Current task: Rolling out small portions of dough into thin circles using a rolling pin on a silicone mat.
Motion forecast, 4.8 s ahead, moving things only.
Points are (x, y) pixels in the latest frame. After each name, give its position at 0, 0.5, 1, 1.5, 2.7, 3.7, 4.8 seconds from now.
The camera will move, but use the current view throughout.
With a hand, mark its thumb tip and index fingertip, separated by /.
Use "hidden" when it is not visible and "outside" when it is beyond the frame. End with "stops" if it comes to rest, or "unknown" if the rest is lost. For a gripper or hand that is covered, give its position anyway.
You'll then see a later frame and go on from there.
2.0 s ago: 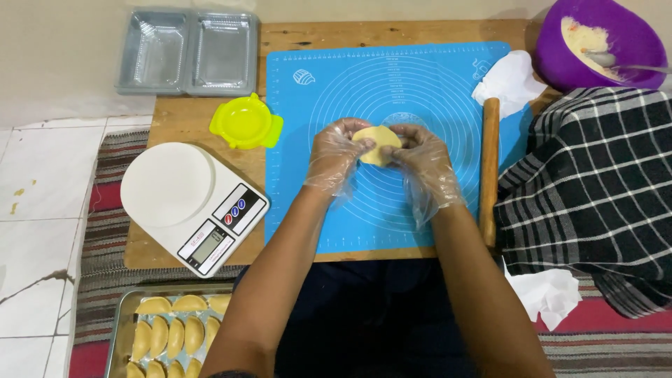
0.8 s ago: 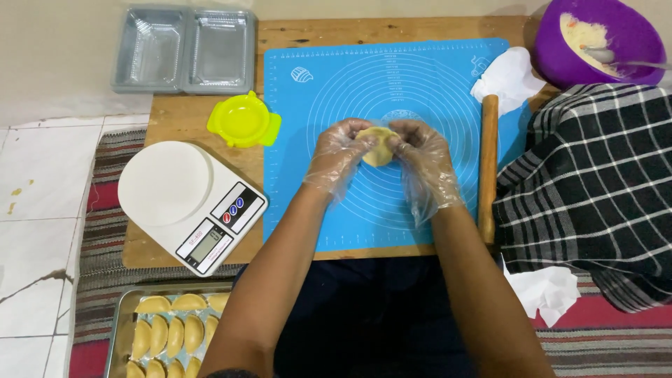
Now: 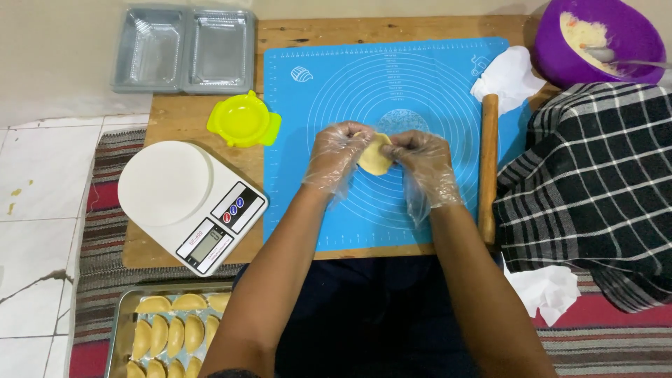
left hand: (368, 133)/(375, 131) (371, 133)/(377, 132) (368, 131)/(374, 129) (366, 131)/(369, 126) (376, 134)/(376, 130) (377, 138)/(379, 133) (387, 149)/(380, 132)
right hand: (380, 151)/(384, 140) (382, 145)/(382, 139) (400, 134)/(393, 123) (389, 134)/(396, 115) (391, 133)/(389, 126) (400, 124)/(396, 109) (388, 145)/(383, 130)

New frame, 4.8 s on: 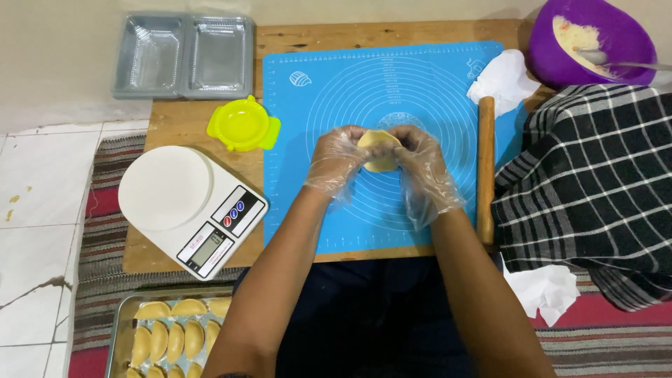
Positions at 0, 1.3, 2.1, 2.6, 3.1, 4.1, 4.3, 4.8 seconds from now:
small yellow dough disc: (379, 149) (375, 141) (372, 137) (375, 143) (379, 150) (378, 147) (374, 144) (388, 136)
left hand: (384, 153)/(377, 136) (380, 150)/(365, 131) (370, 136)/(365, 129) (381, 138)/(376, 116) (377, 140)/(376, 132) (383, 146)/(372, 125) (382, 140)/(371, 123) (380, 122)/(377, 114)
right hand: (385, 148)/(380, 134) (381, 146)/(385, 136) (394, 131)/(401, 113) (379, 141)/(384, 134) (386, 140)/(384, 137) (378, 148)/(385, 135) (373, 155)/(382, 134) (392, 141)/(403, 128)

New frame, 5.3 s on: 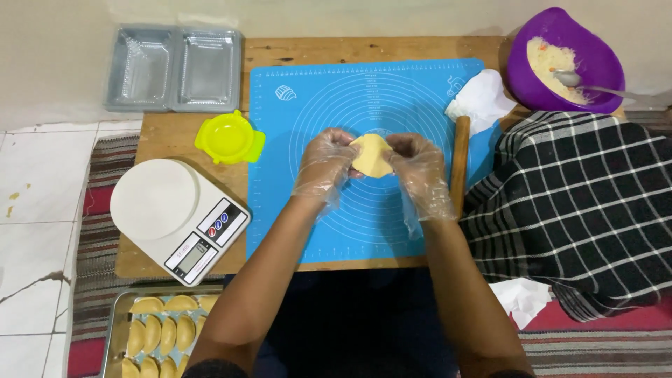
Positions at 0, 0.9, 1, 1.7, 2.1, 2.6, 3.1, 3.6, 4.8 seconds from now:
small yellow dough disc: (372, 155) (363, 163) (363, 163) (357, 163) stops
wooden rolling pin: (459, 185) (450, 181) (431, 173) (376, 169) (373, 160) (367, 145) (368, 155) (370, 166) (373, 171)
left hand: (358, 146)/(354, 143) (345, 165)/(343, 160) (343, 158)/(344, 153) (342, 158)/(323, 136) (325, 144)/(314, 123) (325, 116)/(316, 92) (332, 139)/(331, 112) (334, 162)/(337, 133) (341, 161)/(323, 137)
right hand: (380, 153)/(386, 139) (448, 177)/(451, 159) (425, 177)/(431, 151) (387, 165)/(385, 145) (388, 133)/(401, 110) (372, 110)/(389, 82) (383, 129)/(393, 100) (385, 153)/(395, 128) (391, 163)/(394, 139)

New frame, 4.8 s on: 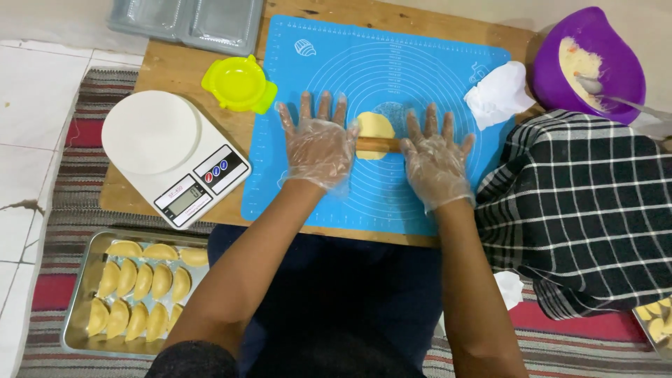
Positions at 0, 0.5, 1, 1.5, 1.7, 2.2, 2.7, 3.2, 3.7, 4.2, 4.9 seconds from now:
small yellow dough disc: (373, 134) (373, 134) (373, 134) (373, 134) (373, 134) (373, 134) (373, 134) (373, 134) (374, 117) (371, 135) (371, 135)
wooden rolling pin: (385, 145) (383, 121) (384, 109) (382, 120) (381, 127) (383, 143) (382, 156) (383, 145) (383, 119) (381, 148) (381, 147)
left hand: (357, 127)/(341, 100) (358, 84)/(346, 52) (356, 60)/(347, 30) (360, 86)/(355, 53) (358, 101)/(355, 71) (350, 133)/(354, 104) (343, 166)/(352, 131) (351, 139)/(348, 109) (355, 82)/(344, 56) (351, 154)/(351, 121) (340, 148)/(345, 133)
right hand: (405, 139)/(412, 116) (397, 89)/(410, 65) (393, 71)/(409, 47) (397, 93)/(414, 68) (399, 110)/(415, 85) (394, 151)/(413, 120) (392, 182)/(411, 146) (405, 153)/(408, 128) (400, 95)/(405, 72) (394, 160)/(405, 128) (408, 153)/(408, 124)

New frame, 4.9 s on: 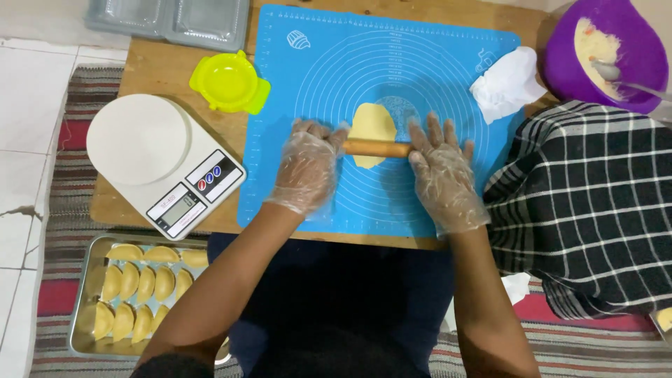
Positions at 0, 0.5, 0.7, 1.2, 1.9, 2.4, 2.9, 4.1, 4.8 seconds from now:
small yellow dough disc: (372, 133) (372, 133) (372, 133) (372, 133) (371, 137) (376, 136) (377, 143) stops
wooden rolling pin: (383, 149) (382, 115) (381, 109) (380, 134) (379, 181) (464, 192) (519, 151) (507, 149) (392, 152)
left hand: (339, 150)/(345, 134) (352, 80)/(338, 54) (353, 67)/(340, 39) (352, 119)/(348, 86) (367, 112)/(371, 94) (363, 124)/(367, 112) (375, 123)/(373, 122) (356, 132)/(353, 130) (366, 115)/(359, 76)
right hand: (412, 155)/(411, 124) (400, 80)/(413, 48) (398, 70)/(413, 43) (401, 121)/(415, 93) (413, 203)/(389, 171) (472, 191)/(481, 186) (476, 182)/(486, 168) (471, 176)/(479, 161) (414, 163)/(405, 141)

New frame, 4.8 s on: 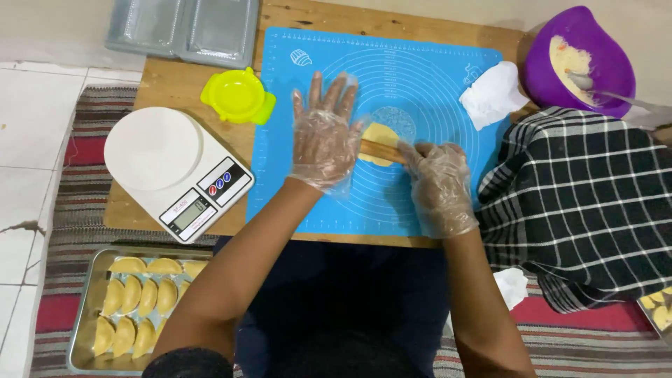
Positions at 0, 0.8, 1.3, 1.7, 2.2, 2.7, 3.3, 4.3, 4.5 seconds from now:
wooden rolling pin: (388, 153) (385, 129) (382, 124) (383, 138) (384, 152) (382, 163) (382, 167) (382, 123) (385, 130)
left hand: (364, 119)/(356, 84) (365, 87)/(348, 65) (366, 83)/(355, 54) (367, 114)/(363, 89) (359, 144)/(360, 120) (353, 168)/(358, 139) (354, 171)/(355, 147) (361, 81)/(348, 54) (369, 101)/(356, 72)
right hand: (409, 164)/(400, 143) (410, 98)/(425, 73) (406, 94)/(421, 71) (408, 128)/(418, 102) (405, 161)/(413, 132) (402, 182)/(412, 150) (403, 190)/(410, 160) (404, 93)/(407, 63) (412, 105)/(405, 80)

